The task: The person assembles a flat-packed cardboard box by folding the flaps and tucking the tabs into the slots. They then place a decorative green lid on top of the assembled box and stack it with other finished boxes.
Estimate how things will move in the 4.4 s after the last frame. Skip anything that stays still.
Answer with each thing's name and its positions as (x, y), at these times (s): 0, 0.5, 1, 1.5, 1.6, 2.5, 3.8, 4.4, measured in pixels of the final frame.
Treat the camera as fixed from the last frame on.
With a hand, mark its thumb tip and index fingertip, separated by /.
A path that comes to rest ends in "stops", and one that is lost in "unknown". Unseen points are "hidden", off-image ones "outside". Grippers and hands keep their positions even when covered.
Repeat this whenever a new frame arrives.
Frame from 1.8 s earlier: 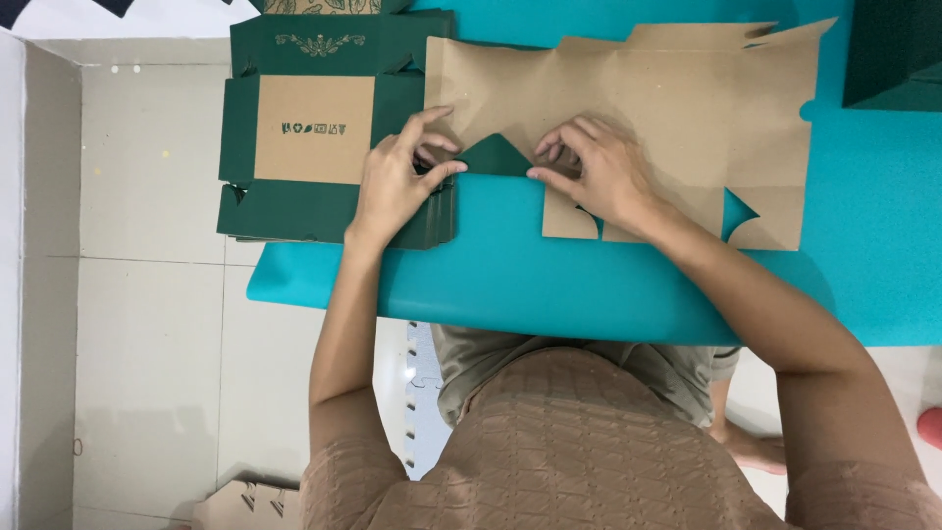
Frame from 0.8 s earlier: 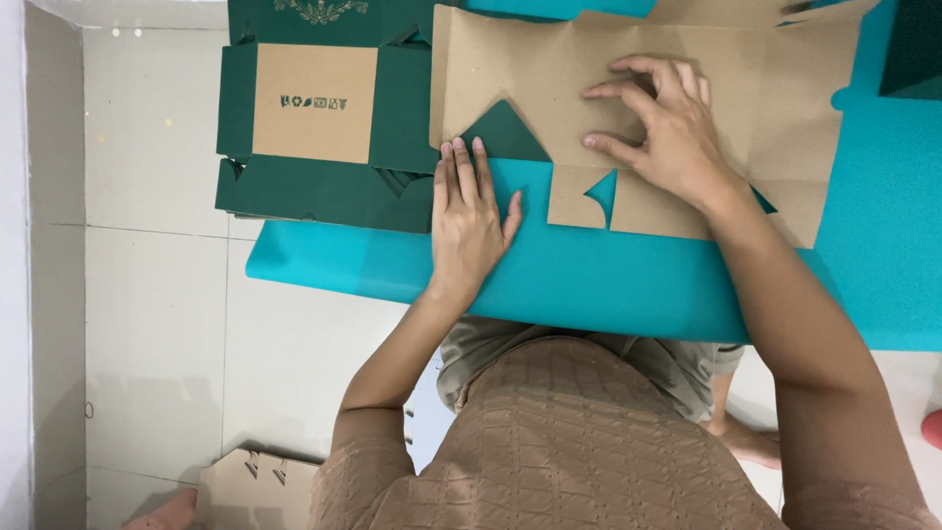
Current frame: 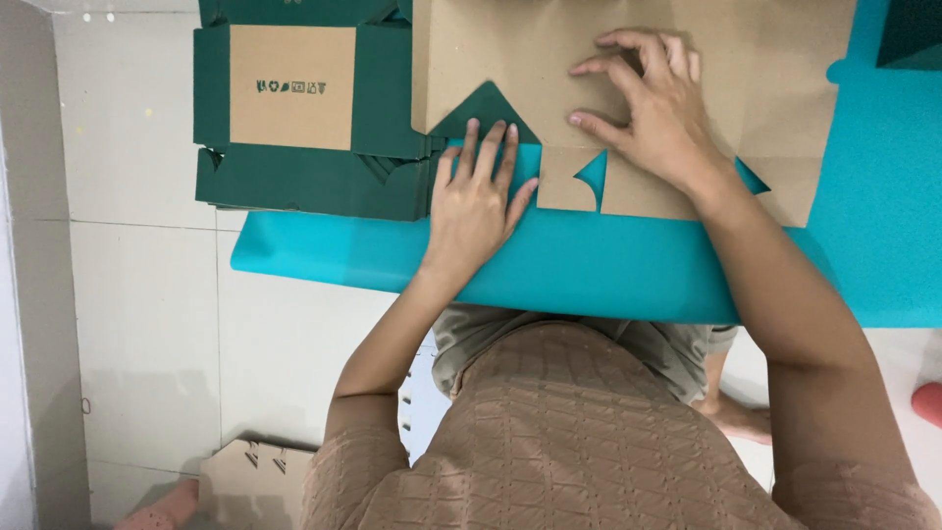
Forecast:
green and kraft cardboard box: (645, 96) (642, 94) (638, 89) (623, 89) (623, 91) (624, 122) (613, 86) (611, 90)
left hand: (537, 181)/(513, 129) (513, 183)/(532, 136) (531, 186)/(544, 142) (548, 177)/(541, 125) (546, 177)/(542, 125) (553, 186)/(557, 144) (579, 202)/(593, 156) (579, 210)/(594, 139)
right hand: (571, 118)/(580, 68) (569, 115)/(579, 66) (568, 119)/(577, 67) (581, 163)/(582, 108) (563, 185)/(571, 130) (582, 200)/(577, 149) (658, 204)/(719, 139) (570, 222)/(597, 159)

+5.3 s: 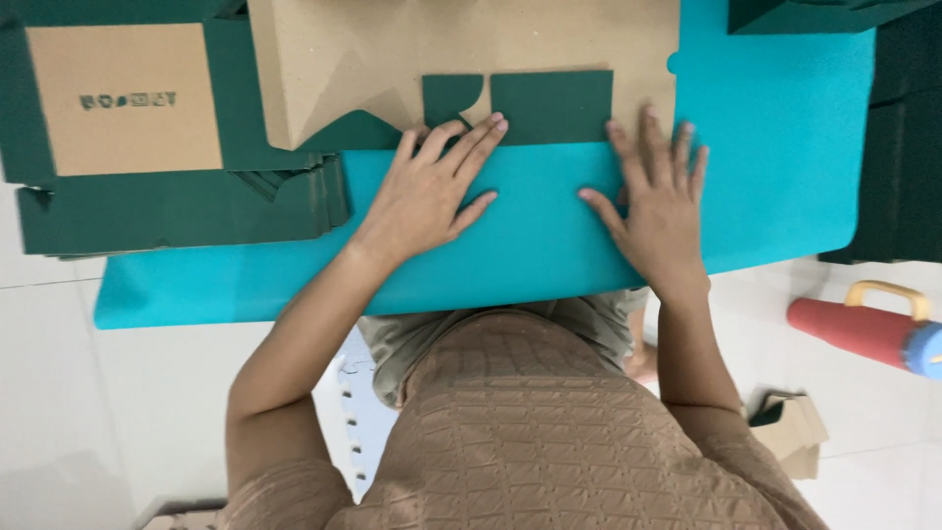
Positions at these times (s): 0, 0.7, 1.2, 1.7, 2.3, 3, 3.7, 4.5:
left hand: (496, 195)/(503, 127) (496, 195)/(501, 129) (500, 195)/(506, 127) (501, 193)/(508, 127) (518, 126)/(522, 60) (533, 139)/(545, 129) (539, 141)/(545, 142) (458, 144)/(420, 113)
right hand: (578, 193)/(612, 121) (662, 118)/(692, 99) (634, 154)/(640, 111) (600, 177)/(639, 124) (672, 115)/(684, 99) (630, 125)/(640, 119) (624, 133)/(604, 120) (591, 141)/(600, 136)

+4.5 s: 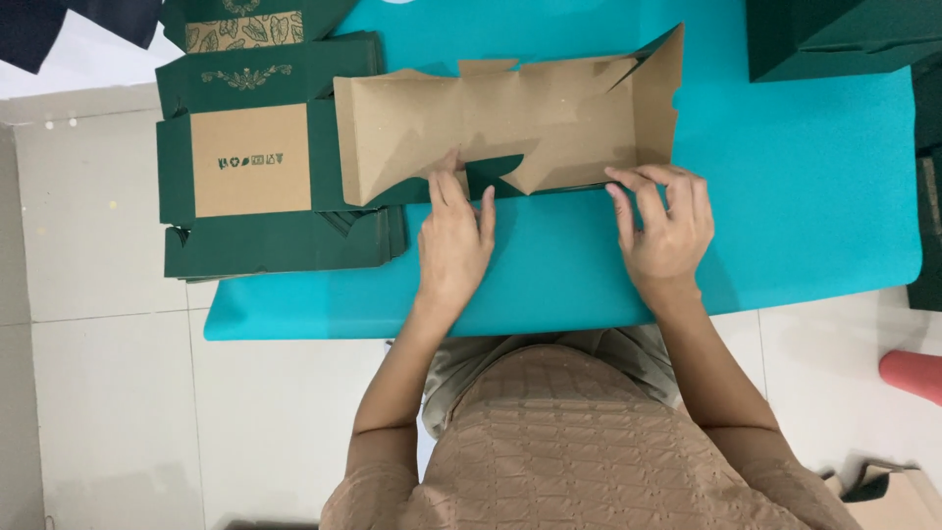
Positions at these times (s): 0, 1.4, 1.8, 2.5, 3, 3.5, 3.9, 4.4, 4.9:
green and kraft cardboard box: (530, 127) (504, 146) (506, 143) (509, 138) (527, 121) (572, 127) (586, 131) (602, 126) (603, 131)
left hand: (490, 188)/(460, 164) (519, 209)/(536, 202) (524, 209)/(543, 197) (551, 271)/(528, 229) (471, 172)/(458, 133) (503, 190)/(480, 148) (542, 231)/(531, 204) (545, 227)/(542, 220) (546, 227)/(545, 222)
right hand: (610, 182)/(618, 178) (563, 214)/(572, 212) (564, 217)/(571, 211) (652, 110)/(655, 58) (593, 236)/(574, 211) (549, 262)/(540, 239) (593, 203)/(601, 197) (617, 189)/(621, 190) (620, 189)/(627, 191)

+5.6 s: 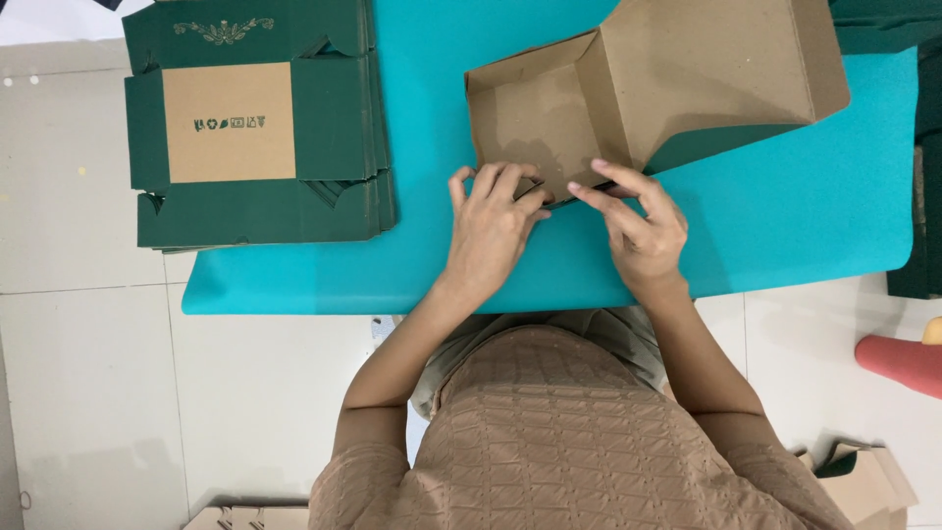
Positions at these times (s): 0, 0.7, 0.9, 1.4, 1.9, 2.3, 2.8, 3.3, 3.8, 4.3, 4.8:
green and kraft cardboard box: (603, 106) (598, 111) (594, 114) (599, 115) (594, 115) (594, 112) (596, 112) (562, 125) (550, 115) stops
left hand: (548, 203)/(545, 198) (466, 223)/(451, 223) (485, 235)/(483, 236) (519, 212)/(513, 218) (522, 211)/(527, 214) (527, 204)/(541, 207) (543, 210)/(561, 203) (470, 180)/(458, 149) (475, 138)/(462, 94) (473, 136)/(451, 78) (475, 144)/(466, 81)
right hand: (600, 181)/(573, 183) (588, 183)/(587, 190) (581, 182)/(587, 183) (570, 200)/(582, 204) (572, 205)/(575, 203) (575, 200)/(575, 203) (586, 203)/(571, 199) (593, 176)/(603, 174) (606, 138)/(643, 78) (603, 144)/(620, 74) (618, 145)/(611, 82)

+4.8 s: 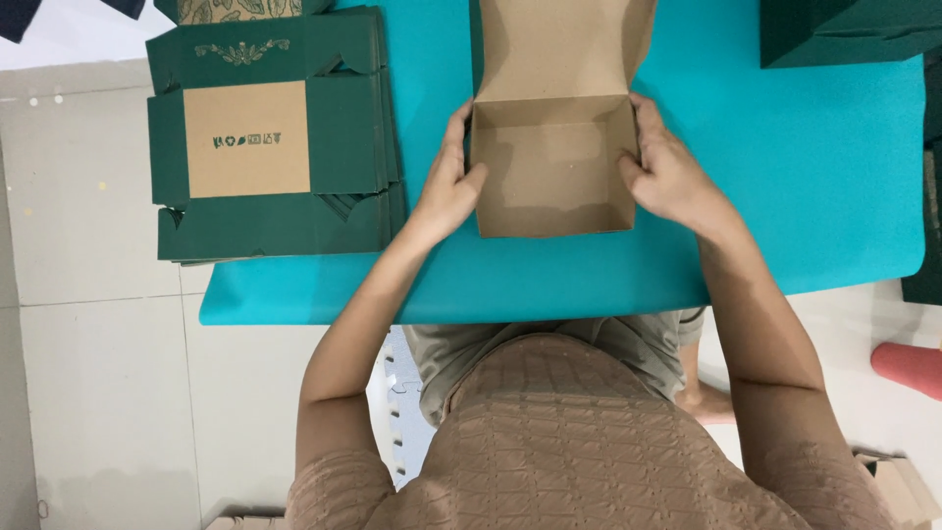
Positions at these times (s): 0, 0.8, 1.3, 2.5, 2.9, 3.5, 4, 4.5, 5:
green and kraft cardboard box: (553, 130) (557, 131) (562, 152) (568, 167) (565, 169) (564, 167) (559, 163) stops
left hand: (485, 157)/(476, 97) (449, 60)/outside (459, 125)/(462, 90) (474, 215)/(481, 167) (479, 219)/(477, 173) (479, 233)/(487, 171) (511, 236)/(500, 177) (509, 232)/(500, 178) (522, 236)/(502, 179)
right hand: (625, 156)/(618, 96) (699, 42)/(710, 9) (671, 100)/(704, 70) (658, 191)/(640, 155) (647, 194)/(634, 163) (629, 245)/(621, 172) (620, 222)/(608, 179) (624, 221)/(605, 184) (605, 227)/(599, 189)

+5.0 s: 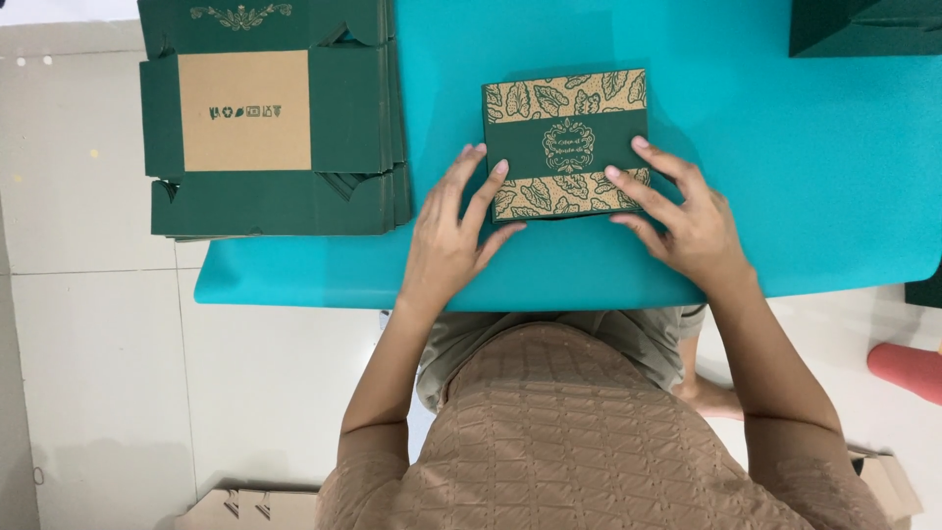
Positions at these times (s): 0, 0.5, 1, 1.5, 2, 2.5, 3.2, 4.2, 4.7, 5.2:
green and kraft cardboard box: (567, 146) (563, 141) (562, 140) (562, 147) (734, 62) outside outside outside outside hidden
left hand: (526, 222)/(508, 161) (540, 180)/(533, 108) (525, 143)/(501, 76) (482, 228)/(454, 164) (616, 220)/(609, 129) (929, 1)/outside outside (882, 16)/outside (874, 15)/outside (517, 134)/(546, 106)
right hand: (612, 215)/(608, 175) (592, 193)/(578, 129) (580, 137)/(608, 63) (617, 231)/(656, 160) (754, 192)/(849, 115) outside outside outside outside (699, 178)/(742, 137)

